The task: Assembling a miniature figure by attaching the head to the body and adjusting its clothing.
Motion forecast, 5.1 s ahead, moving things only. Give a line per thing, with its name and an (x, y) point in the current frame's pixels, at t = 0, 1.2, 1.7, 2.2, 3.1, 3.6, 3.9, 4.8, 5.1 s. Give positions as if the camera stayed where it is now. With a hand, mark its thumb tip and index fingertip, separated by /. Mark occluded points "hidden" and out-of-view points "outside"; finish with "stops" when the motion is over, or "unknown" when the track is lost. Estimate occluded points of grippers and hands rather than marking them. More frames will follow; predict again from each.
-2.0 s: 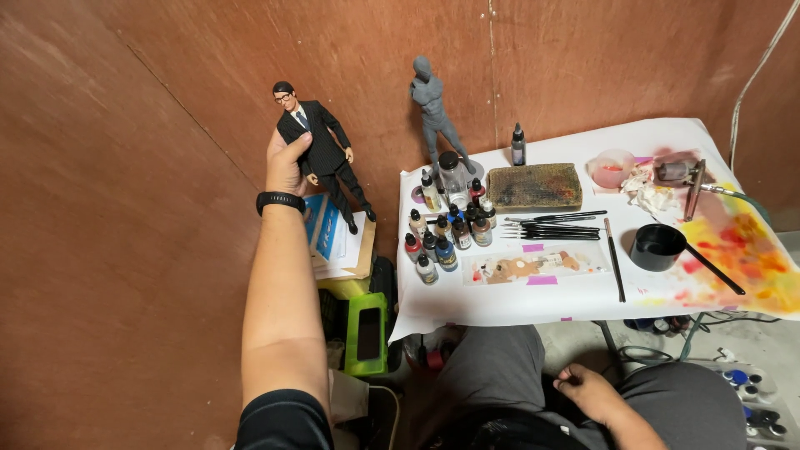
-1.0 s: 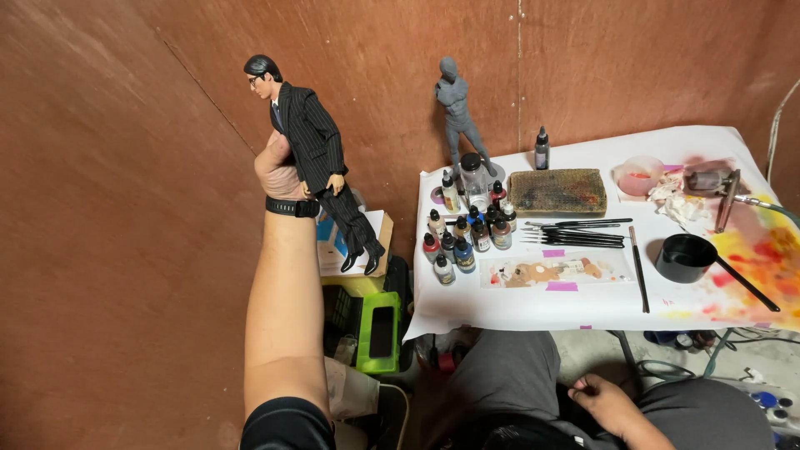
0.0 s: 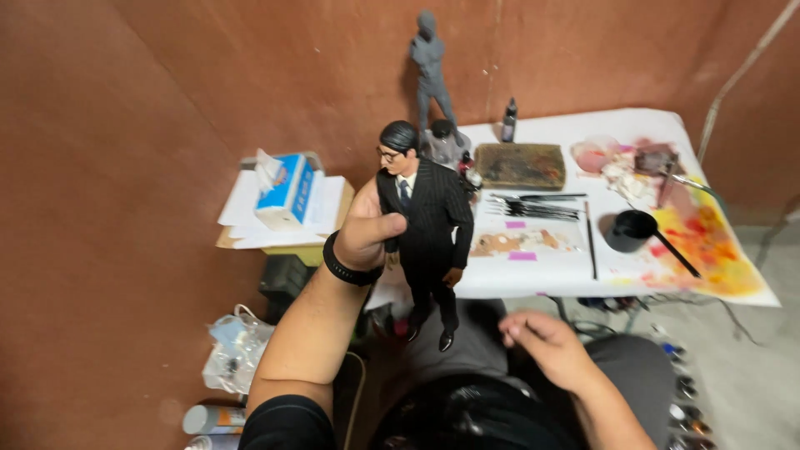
male action figure in black pinstripe suit: (429, 246) (503, 270) (504, 268) (502, 267) (502, 266) (503, 269) stops
left hand: (403, 220)/(422, 164) (496, 249)/(498, 209) (495, 244)/(498, 209) (496, 246)/(496, 209) (495, 239)/(492, 214) (499, 245)/(495, 212) (500, 251)/(496, 206) (508, 255)/(501, 205) (507, 254)/(498, 205)
right hand: (513, 329)/(509, 336) (532, 314)/(550, 304) (527, 311)/(557, 294) (529, 306)/(558, 289) (525, 302)/(567, 282) (531, 300)/(565, 284) (537, 300)/(556, 289) (554, 296)/(550, 282) (555, 295)/(550, 281)

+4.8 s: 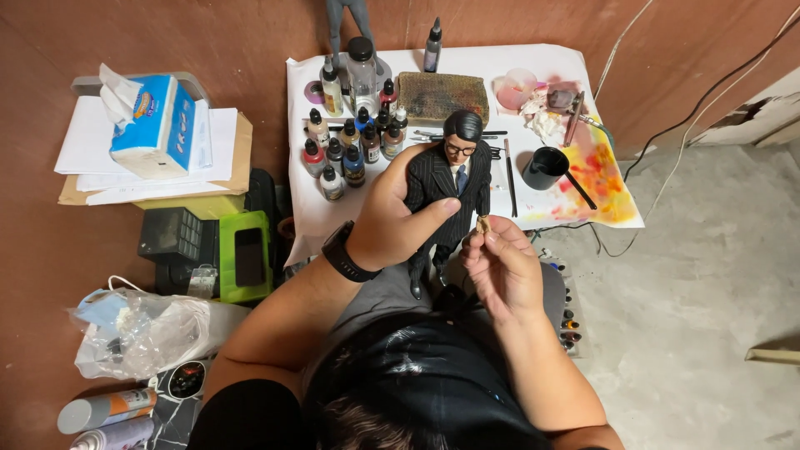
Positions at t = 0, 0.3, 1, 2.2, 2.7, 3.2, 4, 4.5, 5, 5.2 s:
male action figure in black pinstripe suit: (446, 217) (445, 217) (444, 221) (447, 252) (443, 254) (442, 252) (442, 238) (440, 248) (439, 250) (437, 253)
left hand: (455, 199)/(446, 141) (454, 197)/(443, 141) (449, 206)/(442, 150) (453, 233)/(454, 178) (445, 229)/(448, 181) (444, 212)/(449, 183) (451, 204)/(446, 176) (441, 205)/(449, 178) (432, 210)/(438, 178) (430, 212)/(439, 186)
right hand: (489, 237)/(486, 223) (490, 236)/(485, 222) (484, 241)/(473, 232) (486, 257)/(484, 240) (479, 231)/(493, 222) (474, 214)/(488, 205) (475, 206)/(492, 187) (461, 213)/(479, 191) (459, 213)/(473, 196) (455, 212)/(471, 198)

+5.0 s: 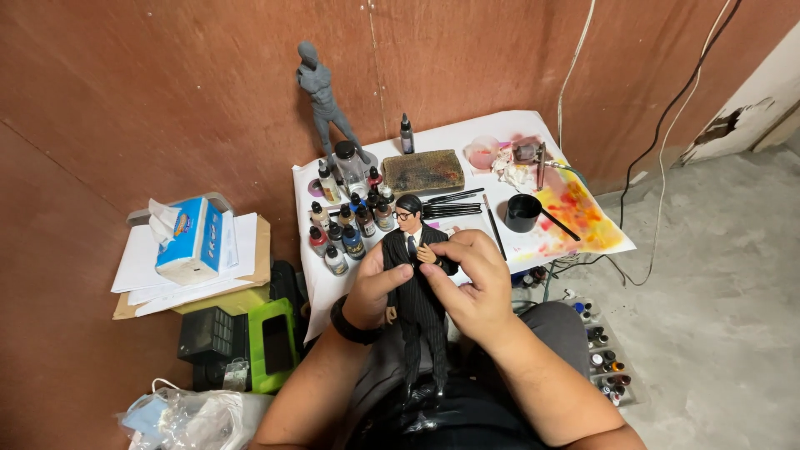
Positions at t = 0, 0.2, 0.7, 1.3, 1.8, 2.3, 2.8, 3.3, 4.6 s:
male action figure in black pinstripe suit: (420, 297) (420, 301) (415, 308) (414, 298) (402, 284) (412, 278) (414, 281) (417, 273) (409, 283)
left hand: (411, 265)/(413, 239) (411, 268)/(416, 245) (403, 267)/(412, 244) (402, 267)/(405, 242) (392, 253)/(388, 232) (411, 254)/(402, 229) (413, 254)/(405, 225) (413, 246)/(403, 218) (419, 295)/(402, 265)
right hand: (425, 263)/(433, 246) (421, 262)/(431, 248) (407, 258)/(422, 252) (421, 268)/(423, 253) (439, 281)/(426, 275) (443, 267)/(442, 241) (441, 269)/(443, 244) (426, 293)/(430, 256) (414, 303)/(404, 298)

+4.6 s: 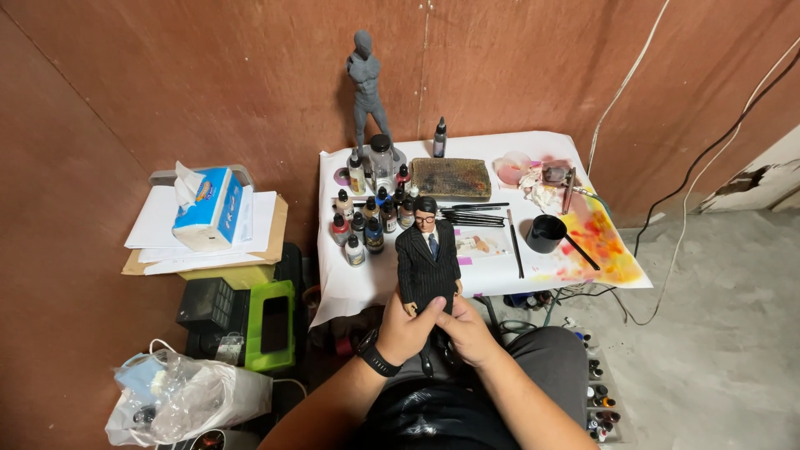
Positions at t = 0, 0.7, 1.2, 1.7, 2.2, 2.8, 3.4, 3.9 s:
male action figure in black pinstripe suit: (430, 285) (236, 249) (166, 275) (177, 272) (221, 270) (400, 310) (426, 289) (495, 246)
left hand: (439, 298)/(426, 266) (255, 261)/(235, 239) (188, 278)/(156, 266) (198, 277)/(169, 265) (248, 277)/(237, 258) (395, 329)/(383, 298) (281, 323)/(272, 313) (292, 322)/(262, 325)
right hand: (432, 305)/(423, 298) (461, 345)/(461, 349) (459, 351)/(461, 353) (459, 353)/(459, 351) (451, 355)/(446, 351) (407, 337)/(394, 328) (424, 322)/(412, 318) (482, 270)/(480, 251)

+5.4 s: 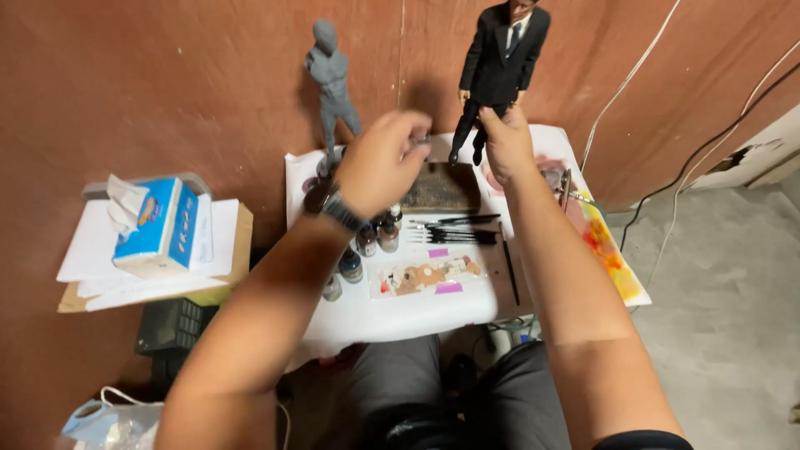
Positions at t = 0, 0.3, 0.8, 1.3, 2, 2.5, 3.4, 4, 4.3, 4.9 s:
male action figure in black pinstripe suit: (496, 77) (480, 73) (461, 89) stops
left hand: (420, 151)/(426, 127) (449, 85)/(449, 44) (453, 79)/(447, 71) (460, 70)/(446, 35) (469, 68)/(457, 47) (471, 69)/(458, 49) (470, 65)/(460, 52) (473, 65)/(464, 49) stops
right hand: (483, 106)/(487, 91) (470, 98)/(473, 85) (454, 112)/(452, 99) (450, 118)/(446, 108) (489, 98)/(491, 86) (491, 51)/(495, 35) (468, 57)/(473, 19) (470, 49)/(474, 18) (473, 48)/(471, 12) (479, 51)/(477, 5)

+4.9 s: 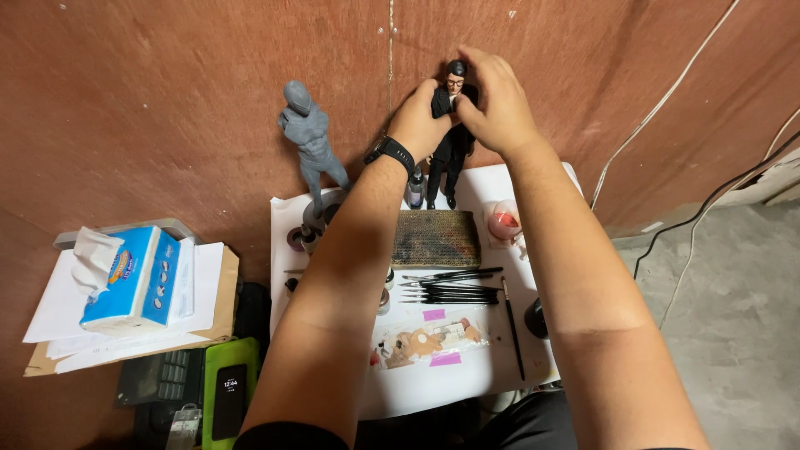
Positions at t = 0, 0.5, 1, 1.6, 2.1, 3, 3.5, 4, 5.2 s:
male action figure in black pinstripe suit: (450, 141) (447, 136) (441, 132) stops
left hand: (463, 110)/(448, 92) (454, 112)/(442, 83) (448, 109)/(429, 83) (448, 108)/(422, 79) (446, 109)/(422, 73) (427, 91)/(446, 47) (432, 88)/(449, 46) (443, 80)/(450, 46) (444, 78)/(451, 43)
right hand: (467, 98)/(463, 50) (459, 159)/(462, 137) (444, 177)/(444, 165) (435, 170)/(436, 167) (479, 102)/(478, 98) (434, 102)/(452, 68) (429, 100)/(458, 71) (428, 105)/(459, 74) (428, 108)/(461, 70)

